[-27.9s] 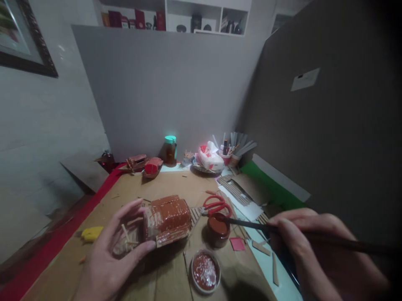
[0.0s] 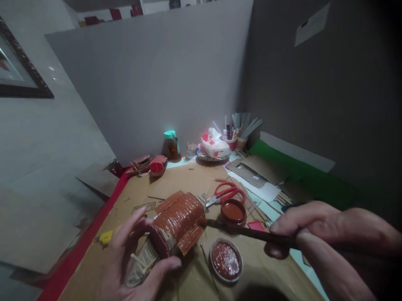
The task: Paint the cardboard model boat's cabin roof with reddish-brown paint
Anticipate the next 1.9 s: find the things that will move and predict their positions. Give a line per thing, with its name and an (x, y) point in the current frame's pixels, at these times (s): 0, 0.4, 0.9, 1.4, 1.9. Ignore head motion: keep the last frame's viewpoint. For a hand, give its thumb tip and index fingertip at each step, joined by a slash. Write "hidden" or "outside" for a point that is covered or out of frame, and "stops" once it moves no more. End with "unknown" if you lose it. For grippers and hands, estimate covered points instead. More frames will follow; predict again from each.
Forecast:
long dark-handled paintbrush: hidden (304, 233) (331, 216) (321, 207) (327, 203)
left hand: (175, 244)/(142, 212) (171, 232)/(146, 204) (169, 243)/(139, 210) (171, 257)/(143, 217) (164, 262)/(151, 225)

